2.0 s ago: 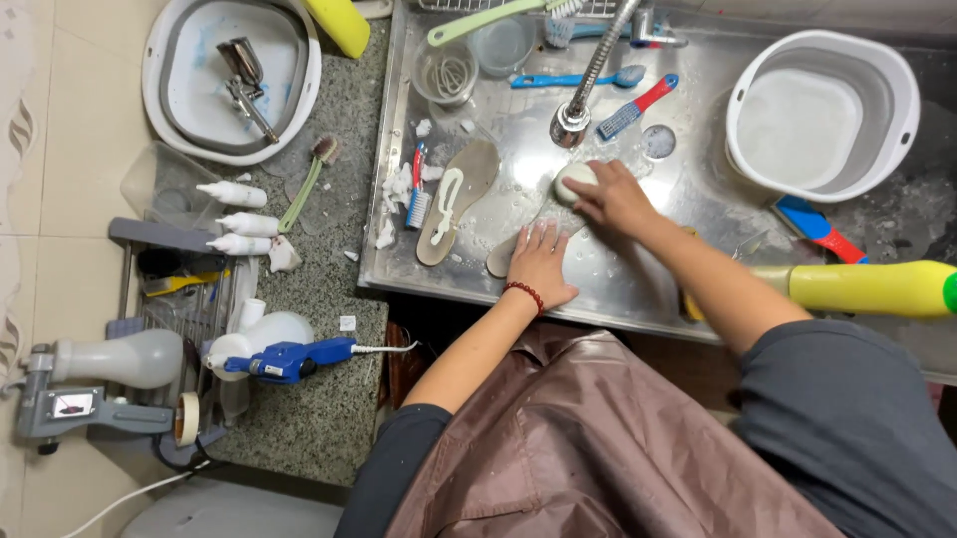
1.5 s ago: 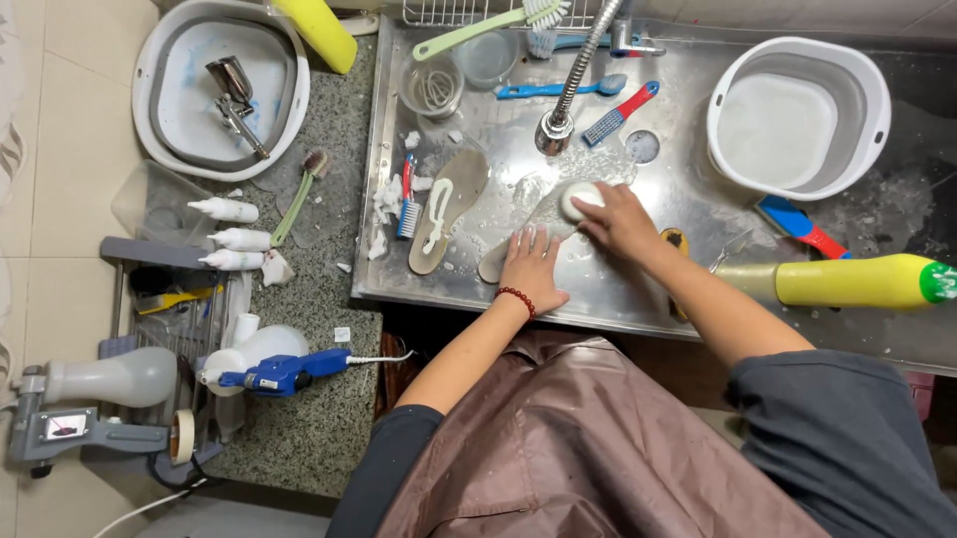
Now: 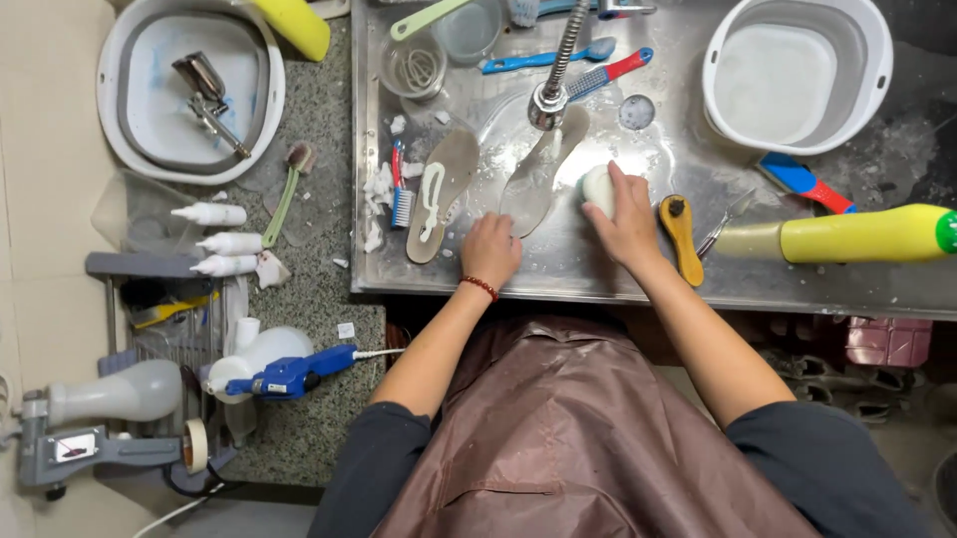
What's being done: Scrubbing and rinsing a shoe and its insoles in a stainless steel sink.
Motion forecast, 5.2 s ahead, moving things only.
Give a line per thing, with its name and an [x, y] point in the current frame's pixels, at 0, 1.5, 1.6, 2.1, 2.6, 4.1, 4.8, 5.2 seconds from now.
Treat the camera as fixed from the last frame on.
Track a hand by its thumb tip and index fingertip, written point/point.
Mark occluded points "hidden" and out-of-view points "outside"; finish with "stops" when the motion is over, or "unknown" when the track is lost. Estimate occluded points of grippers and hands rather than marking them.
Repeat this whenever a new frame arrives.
white oval scrub brush with green bristles: [598, 191] [525, 171] [526, 151] [535, 144] [515, 189] [498, 158] [511, 179] [531, 135]
plain grey insole: [543, 172] [510, 187] [509, 187] [510, 187] [507, 181] [497, 187] [506, 191] [515, 190]
left hand: [512, 240]/[503, 232] [545, 270]/[511, 227] [545, 268]/[511, 224] [543, 273]/[511, 228] [541, 272]/[510, 227] [541, 266]/[507, 238] [530, 269]/[509, 249] [529, 272]/[513, 250]
right hand: [586, 209]/[613, 163] [518, 193]/[514, 152] [514, 187]/[515, 144] [529, 160]/[535, 123] [514, 192]/[509, 152] [495, 198]/[479, 173] [511, 194]/[497, 169] [521, 163]/[516, 134]

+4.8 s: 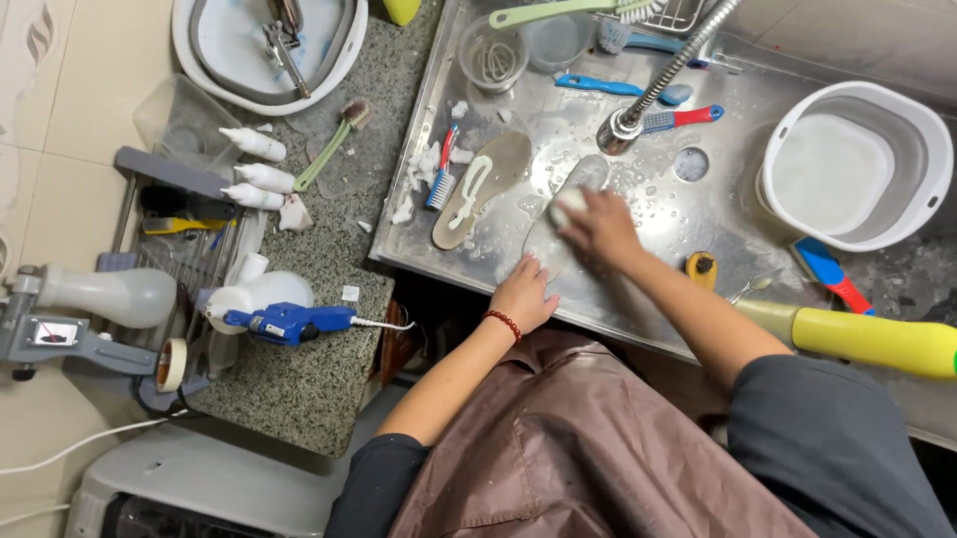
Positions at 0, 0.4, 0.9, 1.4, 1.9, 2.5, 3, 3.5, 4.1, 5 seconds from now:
white oval scrub brush with green bristles: [568, 208] [601, 172] [552, 235] [594, 204] [582, 217] [606, 174] [573, 192] [570, 211] [633, 174] [643, 166]
plain grey insole: [562, 218] [571, 220] [556, 217] [566, 210] [567, 224] [577, 217] [561, 223] [567, 225] [584, 215] [571, 222]
left hand: [558, 299]/[543, 273] [556, 303]/[547, 276] [552, 300]/[543, 277] [562, 268]/[561, 239] [551, 278]/[556, 250] [553, 277]/[556, 249] [552, 273]/[554, 247] [552, 272]/[554, 247] [554, 274]/[559, 236] [562, 264]/[554, 217]
right hand: [563, 222]/[558, 194] [582, 195]/[587, 166] [556, 230]/[553, 205] [578, 216]/[602, 179] [568, 228]/[582, 192] [583, 197]/[601, 166] [565, 203]/[574, 167] [565, 219]/[576, 185] [615, 180]/[645, 147] [620, 175]/[643, 149]

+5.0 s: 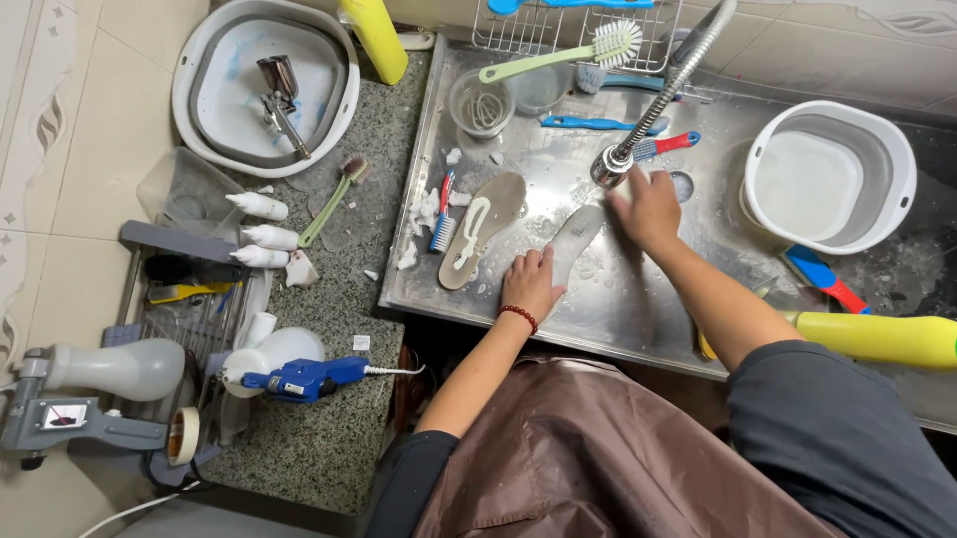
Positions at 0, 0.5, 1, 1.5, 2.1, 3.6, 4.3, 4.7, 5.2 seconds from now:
white oval scrub brush with green bristles: [627, 190] [580, 233] [600, 213] [549, 256] [610, 242] [630, 244] [618, 242] [634, 242] [598, 243]
plain grey insole: [567, 250] [566, 253] [572, 257] [582, 262] [567, 259] stops
left hand: [563, 291]/[549, 247] [566, 293]/[549, 245] [556, 314]/[564, 281] [557, 317]/[544, 284] stops
right hand: [606, 201]/[624, 175] [569, 251]/[583, 214] [586, 239]/[588, 206] [559, 278]/[547, 244] [596, 265]/[586, 230] [617, 271]/[610, 235] [604, 267]/[598, 234] [615, 271]/[611, 235] [592, 257]/[610, 223]

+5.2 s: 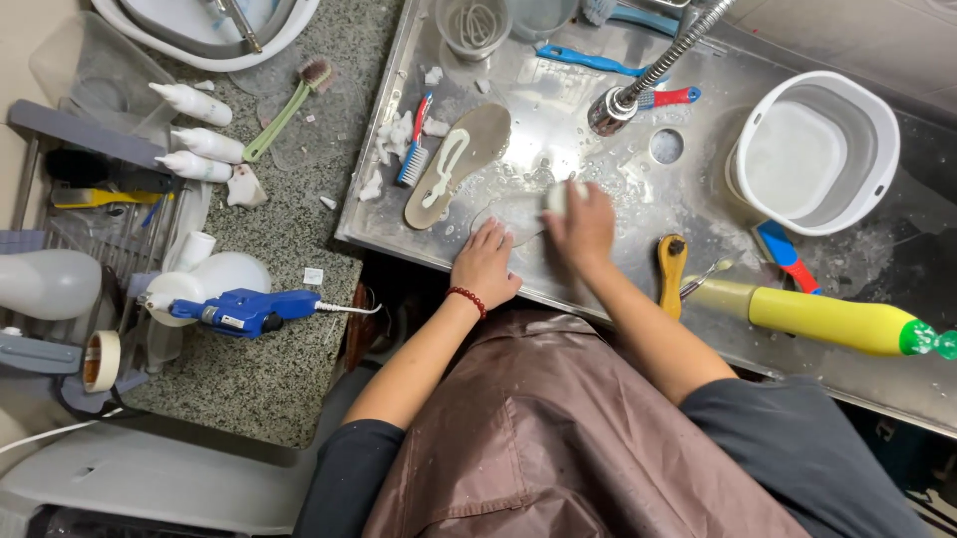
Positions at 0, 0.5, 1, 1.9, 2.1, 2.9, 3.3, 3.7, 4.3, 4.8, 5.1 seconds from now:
white oval scrub brush with green bristles: [564, 200] [528, 212] [578, 199] [656, 214] [648, 244] [534, 223] [562, 197] [557, 194] [528, 210] [565, 195] [546, 197]
plain grey insole: [535, 212] [536, 221] [528, 215] [575, 220] [566, 223] [556, 221] [539, 217] [537, 219] [540, 208] [536, 216] [534, 207]
left hand: [512, 277]/[505, 235] [513, 276]/[505, 240] [512, 275]/[505, 233] [539, 235]/[539, 217] [577, 217]/[577, 196] [508, 240]/[514, 228] [511, 249]/[512, 233] [512, 248]/[513, 232] [512, 248]/[512, 230] [513, 248]/[509, 221] [510, 249]/[509, 213]
right hand: [556, 214]/[580, 180] [526, 229]/[530, 191] [557, 222]/[567, 185] [638, 223]/[674, 193] [630, 249]/[669, 221] [528, 237]/[546, 198] [546, 208]/[568, 173] [542, 212]/[557, 173] [533, 226]/[532, 192] [552, 223]/[549, 188] [541, 227]/[538, 194]

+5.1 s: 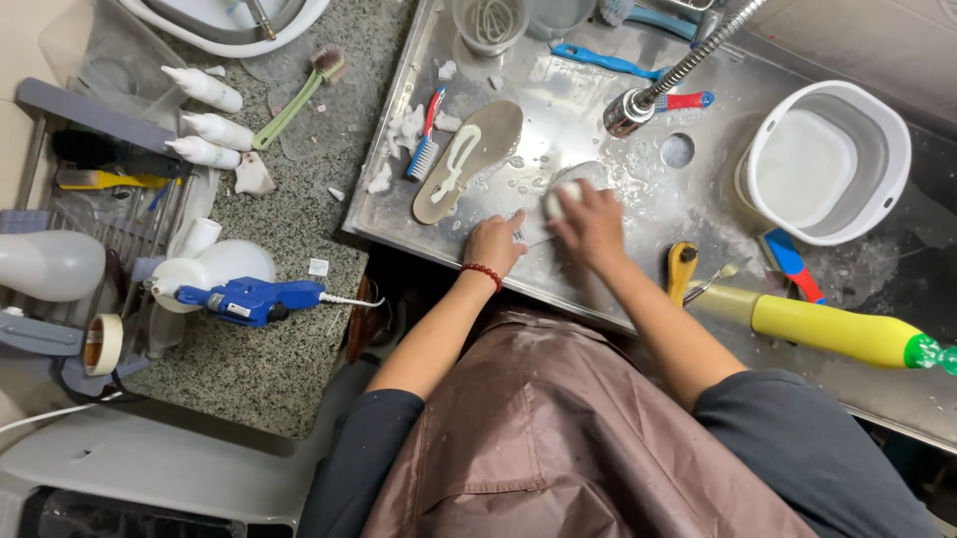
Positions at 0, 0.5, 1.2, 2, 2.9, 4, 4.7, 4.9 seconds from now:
white oval scrub brush with green bristles: [564, 200] [600, 192] [584, 209] [592, 218] [567, 204] [563, 179] [582, 259] [577, 239]
plain grey insole: [550, 209] [557, 212] [540, 229] [541, 225] [536, 204] [548, 198] stops
left hand: [523, 250]/[524, 214] [521, 251]/[520, 213] [550, 251]/[557, 233] [551, 242]/[563, 231] [567, 243]/[539, 204] [560, 252]/[548, 197] [548, 250]/[541, 192] [558, 259]/[541, 212]
right hand: [556, 230]/[555, 196] [590, 216]/[593, 183] [574, 207]/[605, 181] [575, 224]/[604, 194] [561, 219]/[579, 183] [558, 207]/[579, 173] [570, 270]/[584, 233] [565, 252]/[582, 220]

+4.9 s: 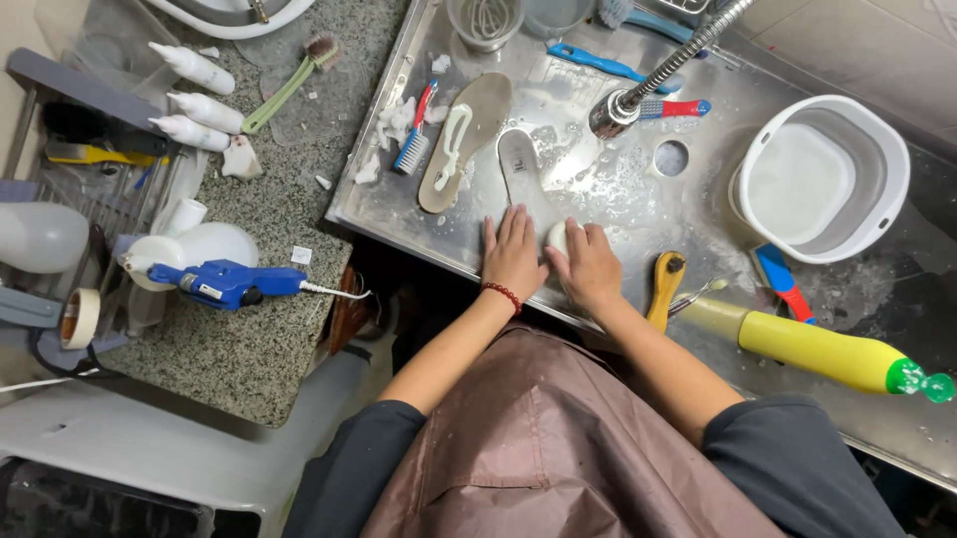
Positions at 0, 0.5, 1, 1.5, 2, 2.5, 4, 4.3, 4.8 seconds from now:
white oval scrub brush with green bristles: [561, 241] [527, 159] [533, 180] [597, 173] [574, 183] [561, 172] [544, 203] [540, 201] [574, 156]
plain grey insole: [531, 199] [532, 194] [528, 193] [544, 213] [542, 230] [536, 220] [536, 224] [533, 220] [545, 206]
left hand: [542, 261]/[527, 212] [544, 264]/[527, 219] [546, 265]/[526, 218] [547, 271]/[537, 223] [521, 277]/[541, 243] stops
right hand: [548, 253]/[566, 222] [519, 176]/[539, 140] [522, 191]/[538, 154] [593, 147]/[611, 135] [551, 205]/[566, 168] [552, 195]/[562, 161] [544, 213]/[545, 181] [550, 203]/[555, 172] [553, 184]/[561, 150]

